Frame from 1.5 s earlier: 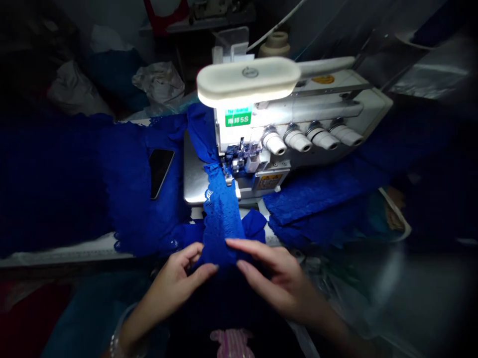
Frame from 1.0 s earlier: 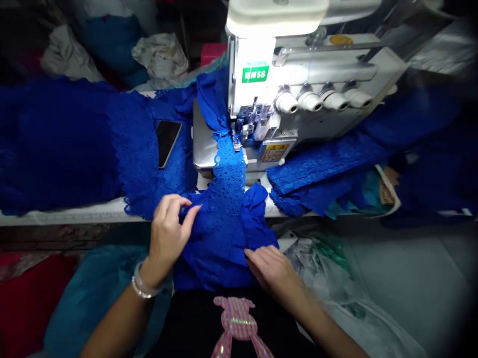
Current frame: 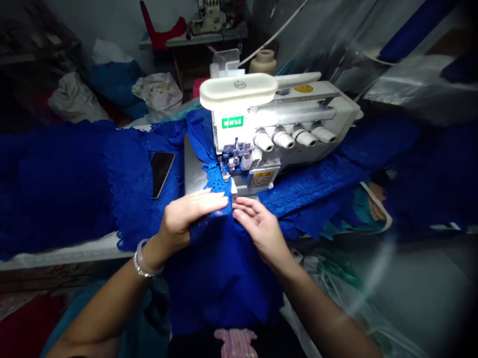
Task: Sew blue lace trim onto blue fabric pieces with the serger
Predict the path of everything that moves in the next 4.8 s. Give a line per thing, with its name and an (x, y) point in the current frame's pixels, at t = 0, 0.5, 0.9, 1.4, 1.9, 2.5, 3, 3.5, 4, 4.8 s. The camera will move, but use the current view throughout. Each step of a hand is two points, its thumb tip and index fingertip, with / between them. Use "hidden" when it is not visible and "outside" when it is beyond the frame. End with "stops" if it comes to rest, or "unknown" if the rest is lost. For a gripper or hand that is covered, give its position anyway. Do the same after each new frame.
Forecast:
blue lace trim strip: (217, 204) (226, 198) (228, 194) (229, 194) (231, 190) (227, 204) (232, 225) (231, 231) (228, 211) (220, 181)
blue fabric piece: (223, 254) (227, 249) (213, 202) (208, 193) (207, 184) (200, 184) (201, 198) (201, 203) (198, 188) (201, 168)
left hand: (216, 221)/(229, 207) (221, 241)/(238, 234) (223, 242)/(240, 235) (220, 247)/(240, 240) (222, 245)/(239, 237) (222, 242)/(235, 236) (228, 277)/(240, 271) (232, 290)/(246, 283) (233, 256)/(241, 240) (206, 197)/(227, 196)
right hand: (238, 214)/(237, 207) (231, 220)/(223, 202) (231, 215)/(222, 202) (234, 214)/(222, 206) (233, 212)/(223, 202) (226, 252)/(232, 244) (243, 272)/(241, 256) (246, 287)/(242, 248) (251, 294)/(229, 286) (238, 219)/(223, 210)

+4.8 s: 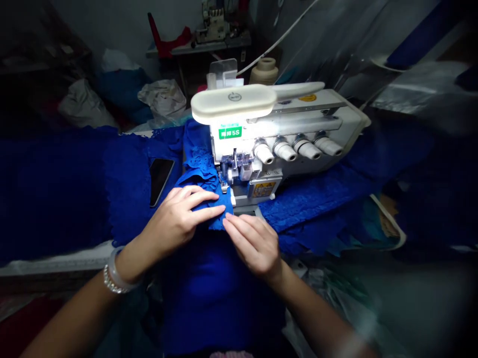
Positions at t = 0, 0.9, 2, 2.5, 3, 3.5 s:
blue lace trim strip: (215, 194) (203, 152) stops
blue fabric piece: (198, 177) (189, 147) stops
blue fabric piece: hidden (205, 260) (219, 246) (224, 241) (222, 240) (223, 232)
blue lace trim strip: hidden hidden hidden hidden (332, 190) (321, 193)
left hand: (202, 208)/(224, 208) (187, 224)/(178, 231) (215, 197)/(217, 197) (213, 185)/(212, 189) (236, 293)/(240, 282) (287, 228)/(298, 199)
right hand: (235, 234)/(218, 223) (222, 246)/(213, 236) (221, 236)/(223, 201) (226, 232)/(233, 195) (287, 211)/(277, 208) (302, 212)/(298, 212)

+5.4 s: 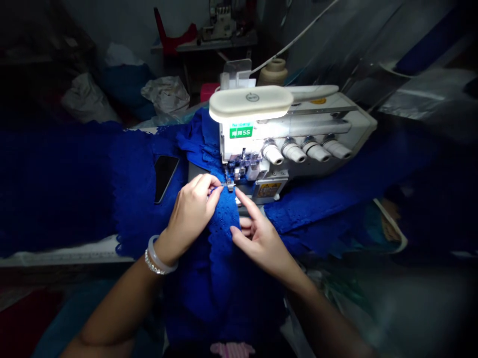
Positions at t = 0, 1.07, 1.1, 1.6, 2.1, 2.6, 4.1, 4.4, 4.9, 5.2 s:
blue fabric piece: (220, 278) (221, 310) (220, 313) (219, 319) (223, 288) (235, 282) (225, 232) (216, 239) (207, 188) (207, 190)
blue lace trim strip: (224, 229) (219, 245) (219, 245) (215, 252) (219, 242) (226, 222) (206, 202) (205, 195) (234, 215) (234, 212)
left hand: (220, 187)/(220, 189) (175, 287)/(175, 294) (176, 280)/(175, 286) (208, 279)/(197, 277) (218, 227)/(236, 213) (220, 282)/(243, 273) (209, 208)/(217, 200) (207, 195)/(213, 189) (238, 259)/(245, 254) (218, 241)/(232, 237)
right hand: (231, 230)/(235, 191) (287, 357)/(263, 331) (287, 357)/(263, 331) (240, 303)/(234, 277) outside/(201, 322) (231, 239)/(224, 217) (225, 244)/(220, 239) (222, 216)/(219, 220) (236, 224)/(228, 213) (227, 249)/(224, 235)

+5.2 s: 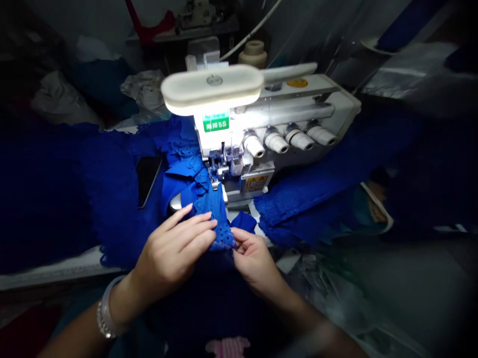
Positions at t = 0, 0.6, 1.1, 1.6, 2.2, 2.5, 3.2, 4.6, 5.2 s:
blue fabric piece: (185, 189) (182, 197) (183, 200) (175, 188) (179, 171) (180, 159) (176, 144) stops
blue lace trim strip: (215, 211) (215, 237) (220, 240) (216, 233) (207, 202) (198, 183) (191, 134) (191, 134) hidden
blue fabric piece: hidden hidden hidden hidden hidden hidden (201, 254) (210, 240) (209, 213)
left hand: (200, 244)/(217, 237) (212, 292)/(228, 283) (225, 310)/(239, 307) (211, 240)/(223, 226) (198, 209)/(214, 202) (179, 193)/(208, 196) (184, 220)/(181, 225) (200, 180)/(202, 183) (233, 253)/(242, 248)
right hand: (212, 250)/(210, 235) (230, 300)/(229, 268) (245, 308)/(230, 285) (244, 314)/(224, 311) (226, 241)/(212, 232) (220, 206)/(211, 199) (226, 237)/(217, 230) (211, 218)/(221, 179) (290, 208)/(281, 207)

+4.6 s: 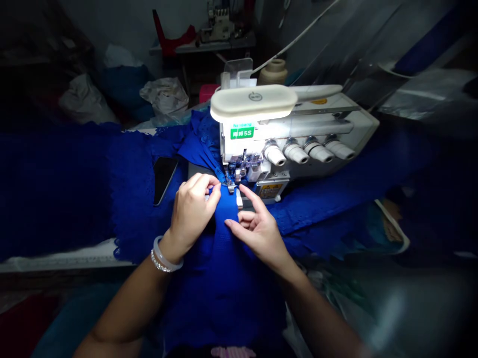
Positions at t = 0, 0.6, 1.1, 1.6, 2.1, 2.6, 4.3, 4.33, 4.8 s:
blue fabric piece: (224, 244) (226, 217) (226, 217) (226, 217) (226, 217) (226, 217) (225, 306) (225, 303) (196, 277)
blue lace trim strip: hidden (328, 198) (298, 238) (235, 253) (225, 249) (227, 221) (206, 241) (204, 243) (224, 260)
left hand: (219, 185)/(220, 188) (249, 258)/(257, 254) (317, 230)/(334, 233) (239, 240)/(248, 243) (227, 230)/(231, 223) (218, 201)/(218, 194) (193, 254)/(195, 260) (192, 251)/(194, 256) (196, 346)/(194, 352)
right hand: (227, 222)/(237, 186) (304, 220)/(296, 218) (249, 356)/outside (239, 284)/(243, 259) (228, 261)/(227, 261) (232, 237)/(236, 245) outside/(239, 350) (264, 355)/(240, 334) (230, 293)/(209, 290)

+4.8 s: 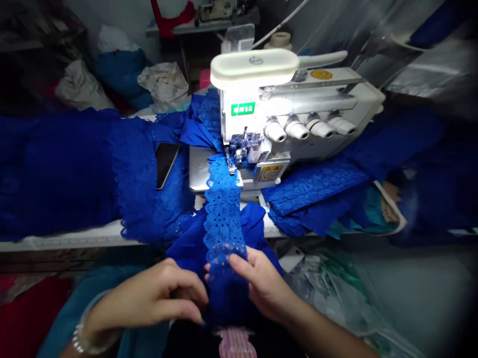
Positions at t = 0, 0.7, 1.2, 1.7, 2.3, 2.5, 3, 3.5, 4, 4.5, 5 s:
blue fabric piece: (198, 249) (227, 236) (229, 257) (213, 201) (211, 185) (207, 179) (218, 218) (207, 181) (223, 218) (202, 185) (206, 190)
blue lace trim strip: (224, 234) (224, 193) (227, 203) (228, 195) (231, 197) (231, 195) (204, 175) (232, 194) (222, 188) (228, 209) (233, 217)
left hand: (199, 306)/(197, 311) (212, 210)/(236, 206) (223, 250)/(243, 241) (223, 244)/(244, 233) (226, 247)/(245, 237) (227, 244)/(244, 236) (209, 182)/(212, 175) (236, 232)/(244, 229) (210, 205)/(226, 198) (228, 254)/(239, 247) (233, 277)/(243, 274)
right hand: (230, 261)/(210, 261) (254, 203)/(247, 204) (233, 216)/(226, 197) (236, 210)/(228, 193) (239, 208)/(230, 193) (234, 208)/(226, 203) (235, 193)/(236, 203) (235, 211)/(225, 199) (226, 221)/(226, 221) (232, 261)/(235, 256) (248, 273)/(250, 249)

